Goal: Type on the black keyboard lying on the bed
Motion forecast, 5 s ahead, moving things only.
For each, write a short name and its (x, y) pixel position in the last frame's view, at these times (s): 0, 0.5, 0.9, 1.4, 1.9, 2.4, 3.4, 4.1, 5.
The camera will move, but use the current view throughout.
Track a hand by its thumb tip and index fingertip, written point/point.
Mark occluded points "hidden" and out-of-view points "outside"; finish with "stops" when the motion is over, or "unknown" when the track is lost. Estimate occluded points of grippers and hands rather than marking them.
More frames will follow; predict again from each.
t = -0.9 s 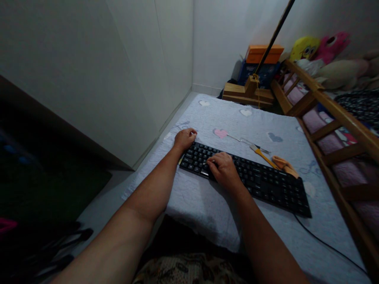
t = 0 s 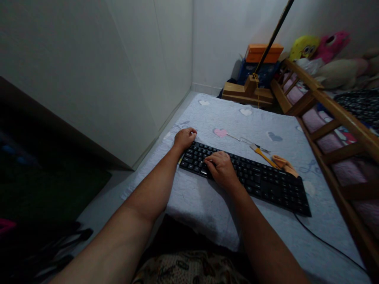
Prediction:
right hand: (206, 161)/(204, 164) (203, 161)/(201, 164) (202, 163)/(200, 165) (202, 162)/(200, 166) (202, 160)/(200, 162) (200, 159)/(198, 161) (202, 159)/(199, 161) (201, 162)/(200, 166) (197, 163)/(195, 166)

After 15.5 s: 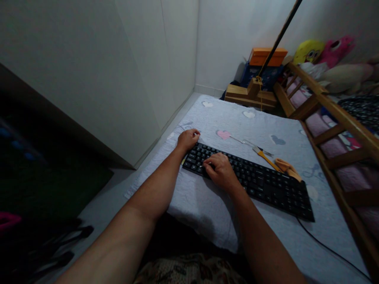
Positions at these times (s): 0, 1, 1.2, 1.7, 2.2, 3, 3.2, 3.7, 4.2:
small cotton swab: (202, 165) (198, 162) (199, 161) (197, 161) (199, 159) (196, 158) (194, 158) (196, 157) (191, 158)
right hand: (205, 164)/(203, 168) (200, 162)/(198, 165) (200, 161)/(198, 163) (200, 161)/(198, 164) (201, 158)/(199, 161) (198, 157)/(195, 159) (196, 157)/(193, 159) (198, 157)/(195, 160) (192, 158)/(190, 159)

